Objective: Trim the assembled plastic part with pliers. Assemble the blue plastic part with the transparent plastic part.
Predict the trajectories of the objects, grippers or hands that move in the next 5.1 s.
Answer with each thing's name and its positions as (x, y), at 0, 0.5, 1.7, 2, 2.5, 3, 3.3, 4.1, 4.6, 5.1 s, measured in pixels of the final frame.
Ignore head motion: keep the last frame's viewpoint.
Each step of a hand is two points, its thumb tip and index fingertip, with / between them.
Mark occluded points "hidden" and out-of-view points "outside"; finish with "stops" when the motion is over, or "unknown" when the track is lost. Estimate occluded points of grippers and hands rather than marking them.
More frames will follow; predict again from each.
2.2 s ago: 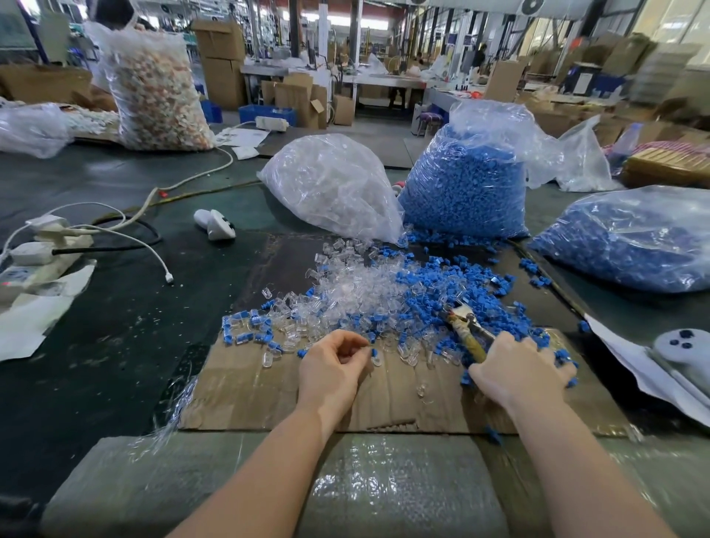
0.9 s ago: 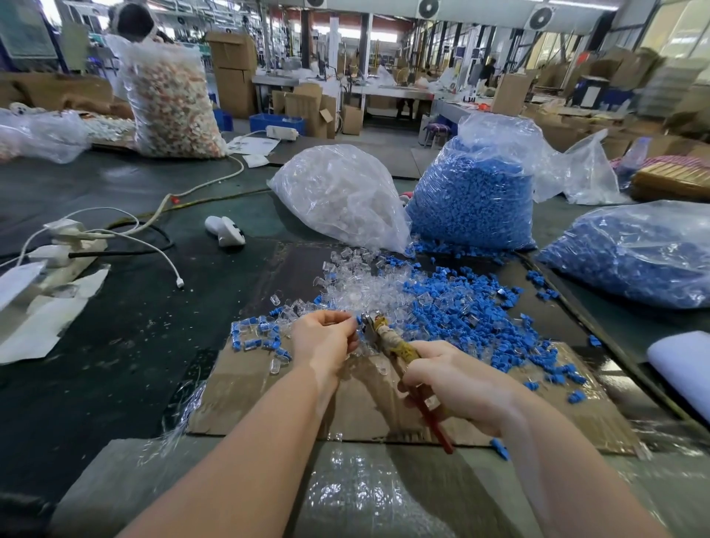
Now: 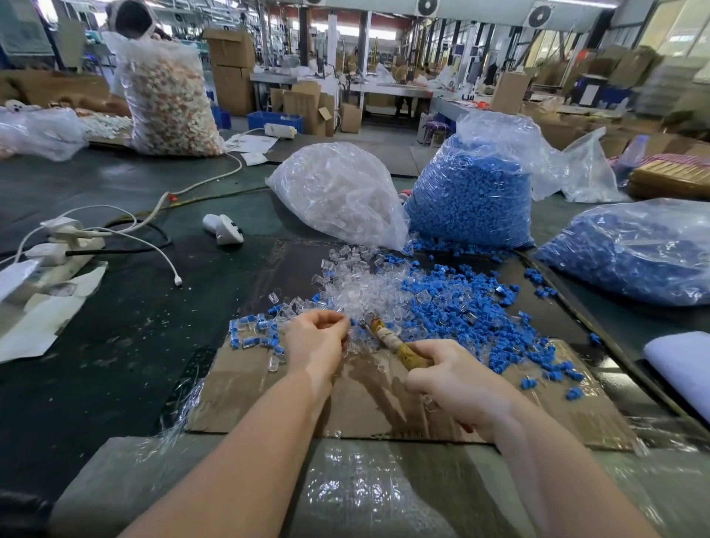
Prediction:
pliers with red and taped handles: (413, 359) (472, 345) (473, 342) (489, 355) stops
small blue plastic part: hidden hidden hidden hidden (409, 354) (402, 358) (397, 362) stops
left hand: (345, 323)/(346, 317) (307, 312)/(304, 295) (405, 358)/(408, 348) (394, 353)/(400, 341) (410, 368)/(404, 341) (388, 361)/(395, 355) (386, 358)/(393, 360) (386, 359)/(395, 364) (387, 360)/(397, 360) (391, 363)/(396, 362)
right hand: (405, 383)/(406, 382) (460, 359)/(462, 326) (456, 350)/(469, 324) (404, 364)/(397, 353) (417, 360)/(417, 360) (407, 364)/(412, 370) (403, 369)/(409, 377) (391, 372)/(400, 373) (394, 371)/(403, 375) (396, 375)/(399, 366)

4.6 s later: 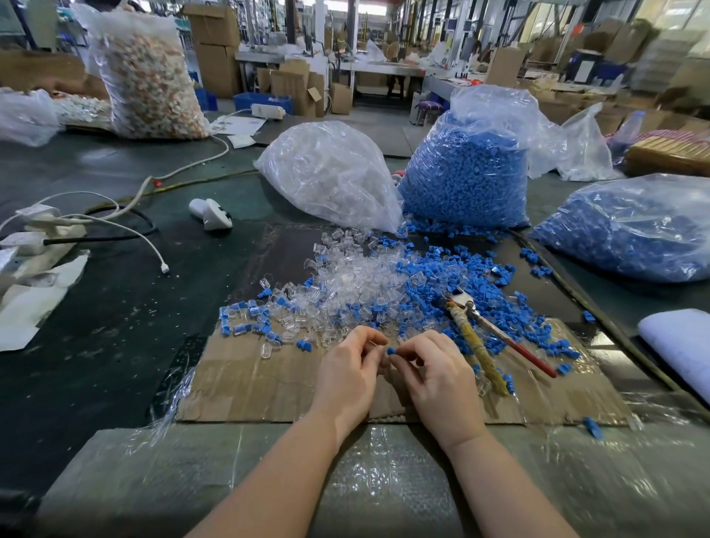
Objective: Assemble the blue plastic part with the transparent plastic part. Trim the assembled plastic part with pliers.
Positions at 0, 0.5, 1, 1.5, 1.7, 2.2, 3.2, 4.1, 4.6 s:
pliers with red and taped handles: (486, 336) (486, 336) (486, 336) (474, 330) (473, 328) (422, 338) (409, 354) (450, 330) (481, 331)
small blue plastic part: (390, 351) (390, 350) (390, 352) (386, 350) (385, 348) (368, 316) (366, 312) hidden hidden
small transparent plastic part: (384, 348) (385, 348) (385, 350) (382, 347) (380, 344) (363, 315) (361, 311) hidden hidden
left hand: (383, 343)/(392, 343) (387, 347)/(392, 345) (386, 347)/(392, 346) (382, 348)/(387, 343) (380, 346)/(385, 340) (366, 319)/(369, 315) (358, 311)/(362, 308) (299, 295)/(305, 295) (247, 305)/(248, 297)
right hand: (390, 354)/(399, 358) (392, 359)/(395, 349) (390, 360)/(390, 350) (459, 337)/(496, 332) (464, 337)/(490, 343) (420, 361)/(425, 360) (407, 374)/(412, 369) (438, 344)/(435, 317) (467, 340)/(491, 323)

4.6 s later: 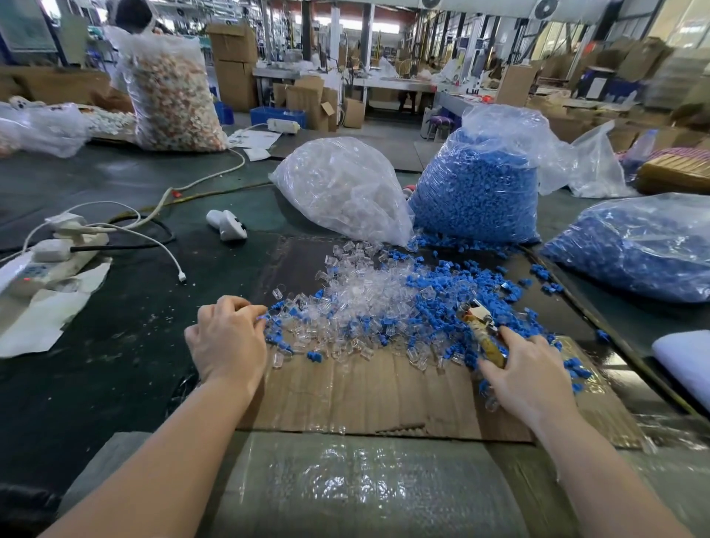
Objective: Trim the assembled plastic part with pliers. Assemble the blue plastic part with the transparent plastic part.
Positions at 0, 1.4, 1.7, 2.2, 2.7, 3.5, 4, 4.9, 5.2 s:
pliers with red and taped handles: (490, 346) (503, 354) stops
left hand: (261, 314)/(262, 307) (386, 351)/(396, 343) (394, 345)/(400, 336) (437, 368)/(435, 349) (437, 366)/(434, 347) (327, 326)/(329, 325) (296, 318)/(296, 317) (390, 344)/(397, 339) (387, 349)/(390, 339)
right hand: (477, 354)/(500, 338) (423, 345)/(415, 345) (444, 331)/(435, 322) (442, 314)/(424, 304) (435, 314)/(431, 319) (352, 336)/(343, 332) (331, 350)/(312, 338) (417, 352)/(408, 336) (406, 357)/(408, 358)

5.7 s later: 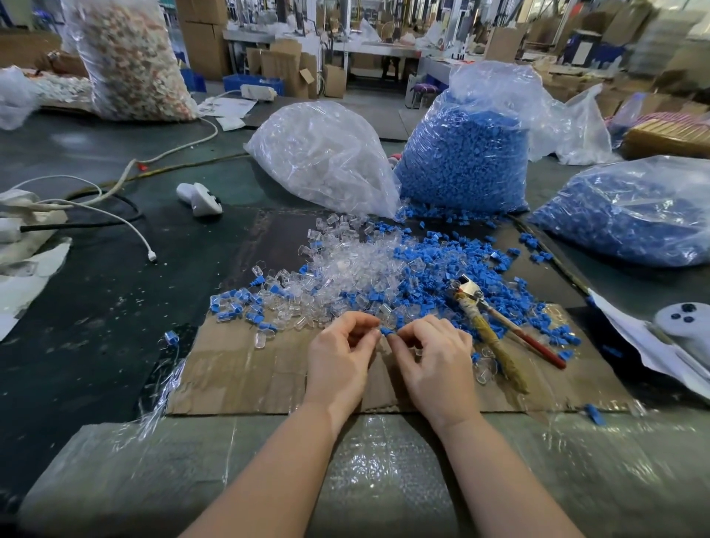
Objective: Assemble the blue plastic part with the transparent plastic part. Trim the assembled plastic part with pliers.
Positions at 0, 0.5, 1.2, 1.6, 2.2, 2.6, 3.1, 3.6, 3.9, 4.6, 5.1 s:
pliers with red and taped handles: (496, 326) (496, 326) (496, 326) (486, 319) (454, 316) (416, 347) (404, 346) (404, 345) (429, 320) (482, 314) (473, 305)
small blue plastic part: (386, 331) (384, 333) (383, 335) (380, 330) (369, 314) (360, 299) (353, 293) (352, 294) hidden hidden hidden
small transparent plastic part: (377, 327) (377, 330) (380, 330) (375, 326) (365, 311) (355, 299) (348, 292) (348, 292) hidden hidden hidden
left hand: (377, 331)/(383, 322) (375, 330)/(383, 322) (381, 330)/(385, 324) (375, 329)/(379, 320) (364, 315)/(368, 308) (355, 302)/(356, 296) (346, 291)/(349, 287) (344, 293)/(347, 287) (277, 282)/(281, 276) (331, 307)/(335, 298) (405, 331)/(410, 315)
right hand: (390, 337)/(398, 345) (380, 341)/(391, 344) (382, 342)/(384, 325) (483, 336)/(508, 333) (438, 320)/(452, 329) (412, 366)/(416, 361) (401, 361)/(396, 357) (401, 360)/(397, 365) (417, 339)/(415, 289) (465, 321)/(491, 296) (460, 317)/(472, 289)

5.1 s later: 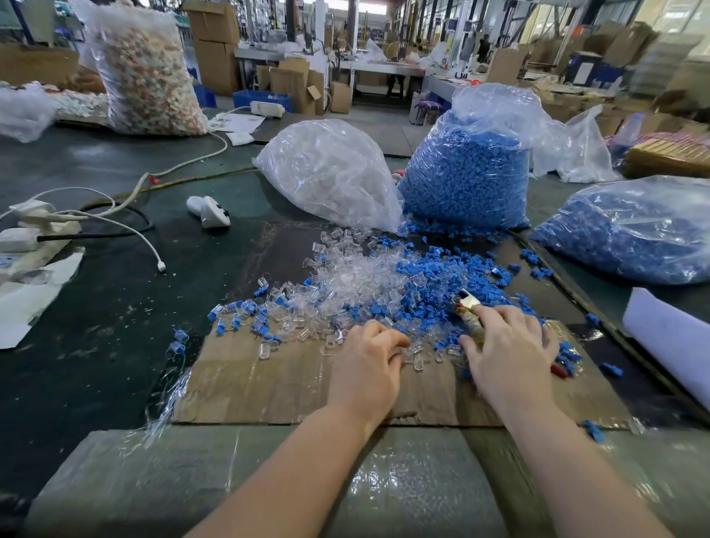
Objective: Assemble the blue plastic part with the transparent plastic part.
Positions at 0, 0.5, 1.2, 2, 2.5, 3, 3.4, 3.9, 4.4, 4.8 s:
pliers with red and taped handles: (474, 319) (498, 340) (498, 340) (498, 340) (498, 340) (498, 340) (498, 340) (498, 340) (486, 336) (482, 319)
small blue plastic part: hidden hidden (401, 338) (386, 342) (383, 348) (383, 345) (384, 349) (384, 346) (384, 344) (376, 328)
small transparent plastic part: hidden hidden (382, 342) (375, 341) (376, 342) (376, 342) (378, 345) (378, 342) (378, 340) (372, 324)
left hand: (407, 344)/(412, 328) (412, 353)/(416, 343) (380, 339)/(386, 331) (370, 342)/(377, 340) (371, 340)/(380, 333) (371, 342)/(381, 337) (372, 344)/(385, 338) (378, 342)/(382, 338) (376, 343)/(380, 337) (368, 330)/(372, 323)
right hand: (461, 331)/(473, 304) (465, 337)/(456, 340) (404, 332)/(402, 334) (390, 344)/(393, 351) (386, 353)/(393, 363) (383, 351)/(389, 360) (377, 358)/(375, 336) (400, 345)/(406, 320) (482, 354)/(503, 350) (469, 318)/(488, 320)

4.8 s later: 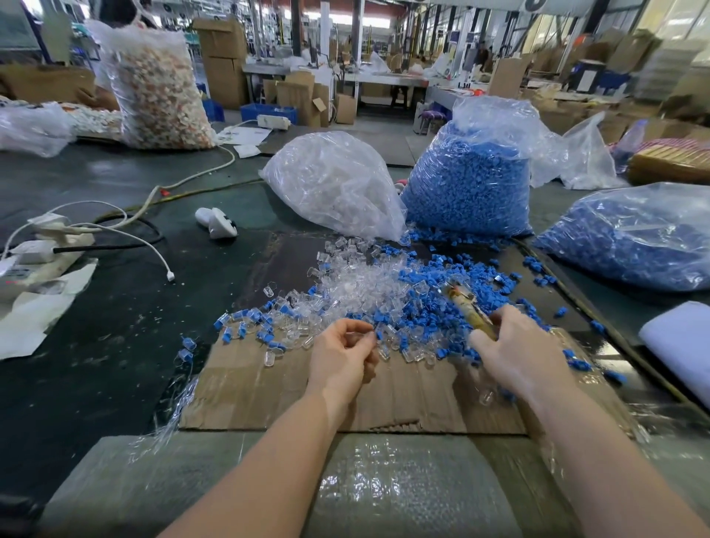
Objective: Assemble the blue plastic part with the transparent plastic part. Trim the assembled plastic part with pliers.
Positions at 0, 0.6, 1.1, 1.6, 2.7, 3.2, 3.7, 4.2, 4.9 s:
pliers with red and taped handles: (483, 326) (406, 356) (405, 358) (413, 346) (483, 340) (499, 351) stops
small blue plastic part: (378, 335) (363, 311) (359, 311) (346, 312) hidden hidden hidden hidden hidden
small transparent plastic part: (374, 332) (358, 311) (354, 310) (343, 310) hidden hidden hidden hidden hidden
small blue plastic part: hidden hidden hidden hidden hidden (445, 350) (424, 350) (403, 350) (401, 353)
left hand: (371, 337)/(374, 331) (354, 313)/(356, 308) (349, 312)/(352, 308) (337, 310)/(339, 305) (367, 340)/(364, 314) (377, 346)/(378, 337) (370, 352)/(370, 314) (371, 350)/(362, 325) (370, 353)/(376, 328)
right hand: (471, 325)/(489, 327) (400, 353)/(403, 363) (397, 356)/(401, 367) (398, 356)/(395, 360) (469, 343)/(493, 322) (445, 345)/(431, 339) (423, 340)/(424, 343) (408, 356)/(405, 352) (405, 365)/(403, 360)

